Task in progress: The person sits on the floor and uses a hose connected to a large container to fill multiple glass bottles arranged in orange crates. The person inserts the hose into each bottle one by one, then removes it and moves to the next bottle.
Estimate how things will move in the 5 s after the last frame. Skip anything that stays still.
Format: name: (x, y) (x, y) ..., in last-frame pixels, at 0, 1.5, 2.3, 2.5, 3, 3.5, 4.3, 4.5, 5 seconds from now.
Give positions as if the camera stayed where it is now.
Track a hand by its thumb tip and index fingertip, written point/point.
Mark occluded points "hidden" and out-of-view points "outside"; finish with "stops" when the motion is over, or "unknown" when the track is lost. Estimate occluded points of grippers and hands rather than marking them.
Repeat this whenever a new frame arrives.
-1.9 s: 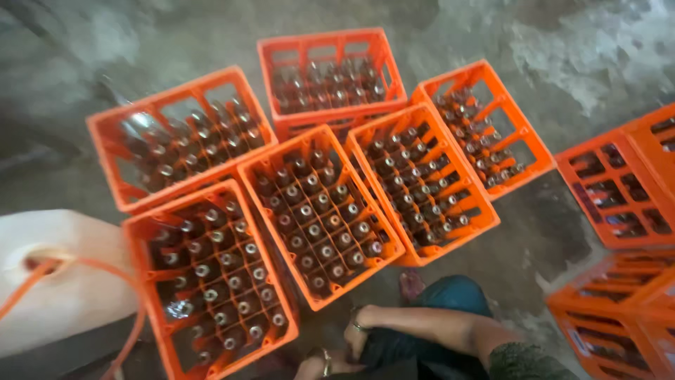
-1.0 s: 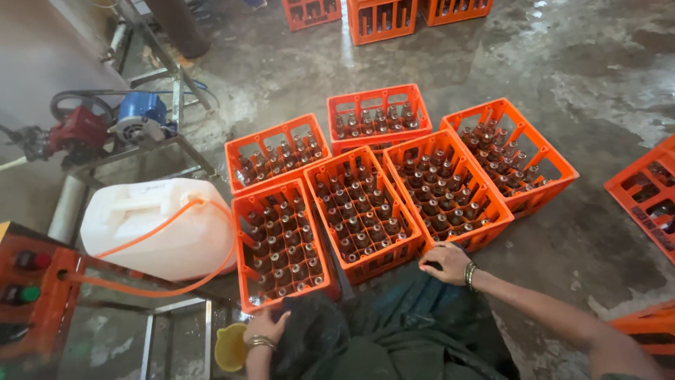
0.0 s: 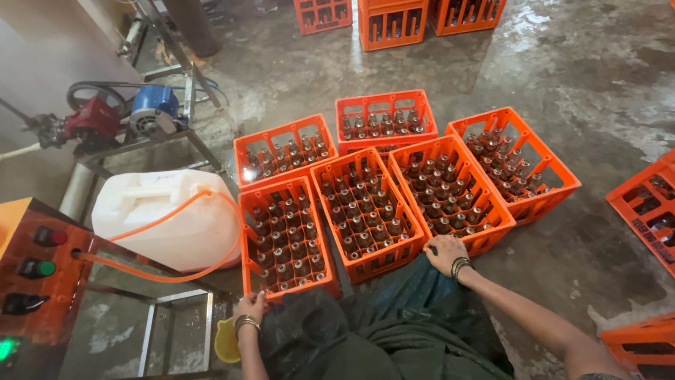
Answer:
orange translucent filling hose: (190, 278) (190, 278) (190, 278) (190, 278) (202, 293) (163, 292) (260, 284) (258, 308) (245, 349)
left hand: (264, 289)/(263, 297) (149, 313)/(153, 292) (408, 312)/(398, 301) (410, 306)/(399, 295) (399, 293)/(389, 282) (397, 289)/(390, 281) (389, 268)/(381, 248) (366, 270)/(355, 249) (320, 307)/(320, 295)
right hand: (426, 250)/(429, 249) (451, 274)/(449, 270) (456, 259)/(455, 254) (367, 227)/(366, 219) (236, 204)/(239, 186) (269, 192)/(266, 182) (363, 231)/(358, 224) (359, 240)/(358, 234) (342, 277)/(337, 288)

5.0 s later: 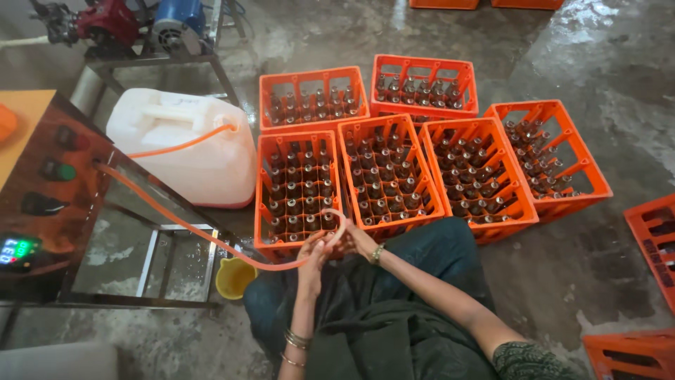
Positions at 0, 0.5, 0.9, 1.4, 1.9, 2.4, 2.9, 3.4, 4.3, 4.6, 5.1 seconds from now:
orange translucent filling hose: (248, 260) (276, 266) (297, 271) (308, 242) (292, 234) (294, 246) (306, 250) (305, 256) (293, 257) (292, 260) (293, 271)
left hand: (321, 242)/(322, 232) (363, 278)/(365, 262) (401, 301)/(406, 286) (367, 257)/(367, 255) (363, 247)/(365, 243) (369, 254)/(371, 254) (375, 253)/(380, 252) (377, 254)/(379, 255) (388, 248)/(383, 231) (400, 270)/(393, 269) (398, 279)/(396, 266)
right hand: (346, 221)/(338, 230) (363, 210)/(365, 198) (433, 176)/(440, 168) (452, 194)/(454, 187) (435, 200)/(438, 197) (446, 200)/(446, 197) (450, 212)/(447, 208) (448, 223)/(450, 219) (440, 224)/(434, 221) (434, 217)/(439, 213) (435, 220)/(445, 223)

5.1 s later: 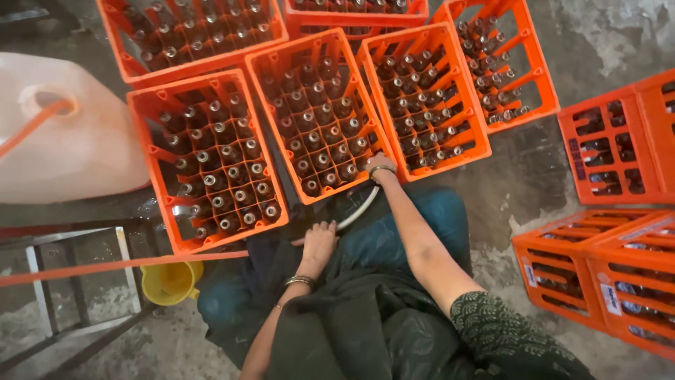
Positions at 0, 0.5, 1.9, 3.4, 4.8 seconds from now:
orange translucent filling hose: (216, 256) (190, 241) (165, 232) (222, 259) (258, 287)
left hand: (338, 238)/(334, 224) (332, 219)/(322, 196) outside unknown
right hand: (368, 158)/(378, 158) (369, 156)/(380, 159) (357, 171)/(369, 170) (362, 176)/(374, 177) (390, 185)/(399, 183)

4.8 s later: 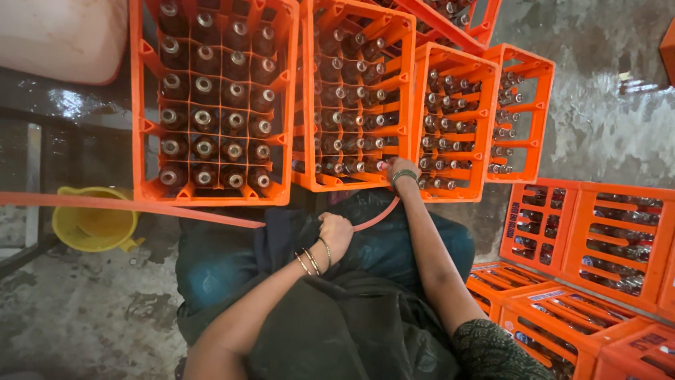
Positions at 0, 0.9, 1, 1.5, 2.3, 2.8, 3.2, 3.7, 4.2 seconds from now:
orange translucent filling hose: (216, 218) (221, 210) (222, 210) (222, 212) (229, 196) (226, 207) (223, 208) (221, 210) (217, 213)
left hand: (338, 234)/(337, 233) (334, 233)/(332, 231) (334, 233)/(332, 231) (330, 241)/(331, 231) (331, 218)/(326, 215) (330, 235)/(329, 228) (331, 238)/(331, 229) (331, 242)/(331, 231) (332, 245)/(334, 230)
right hand: (384, 163)/(390, 163) (386, 161)/(392, 161) (389, 161)/(395, 162) (374, 166)/(375, 163) (368, 158)/(374, 160) (369, 166)/(372, 167) (371, 163)/(373, 165) (354, 168)/(355, 166) (348, 168)/(352, 168)

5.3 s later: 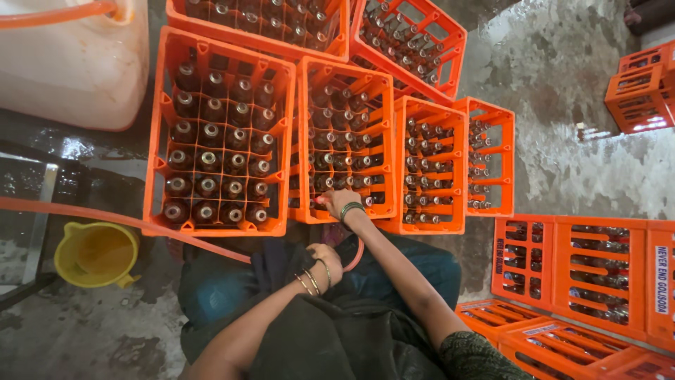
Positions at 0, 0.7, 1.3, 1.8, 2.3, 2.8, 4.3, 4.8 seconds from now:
right hand: (321, 200)/(323, 198) (313, 204)/(319, 203) (313, 204)/(318, 201) (321, 191)/(323, 188) (318, 182)/(318, 181) (316, 183)/(321, 182) (333, 181)/(341, 182) (326, 182)/(340, 185)

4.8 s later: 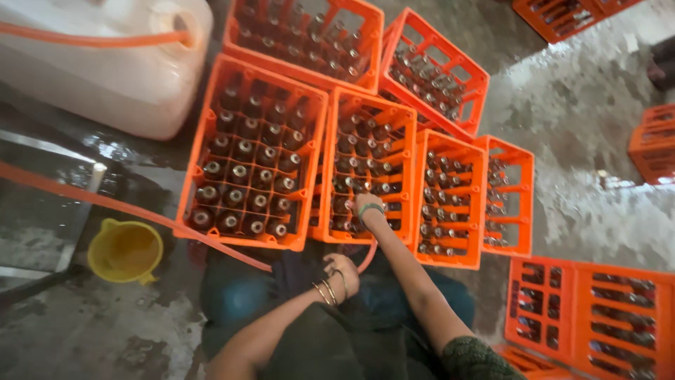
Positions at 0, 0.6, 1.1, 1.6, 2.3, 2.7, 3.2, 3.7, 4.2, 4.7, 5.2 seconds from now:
orange translucent filling hose: (230, 252) (234, 251) (238, 251) (240, 251) (244, 250) (244, 251) (250, 240) (247, 228) (244, 220) (244, 224) (260, 222)
left hand: (333, 292)/(330, 283) (335, 293)/(332, 283) (338, 289)/(336, 281) (339, 286)/(337, 279) (339, 288)/(337, 279) (339, 289)/(337, 278) (360, 267)/(362, 261) (355, 254)/(354, 256) (354, 251)/(354, 250) (355, 254)/(354, 253) (365, 253)/(370, 249)
right hand: (346, 202)/(359, 207) (350, 201)/(362, 210) (374, 205)/(379, 209) (373, 205)/(377, 207) (373, 206)/(379, 209) (373, 206)/(380, 208) (391, 207)/(398, 209) (385, 197)/(392, 199) (383, 196)/(393, 200) (385, 198)/(396, 204) (393, 199)/(399, 204)

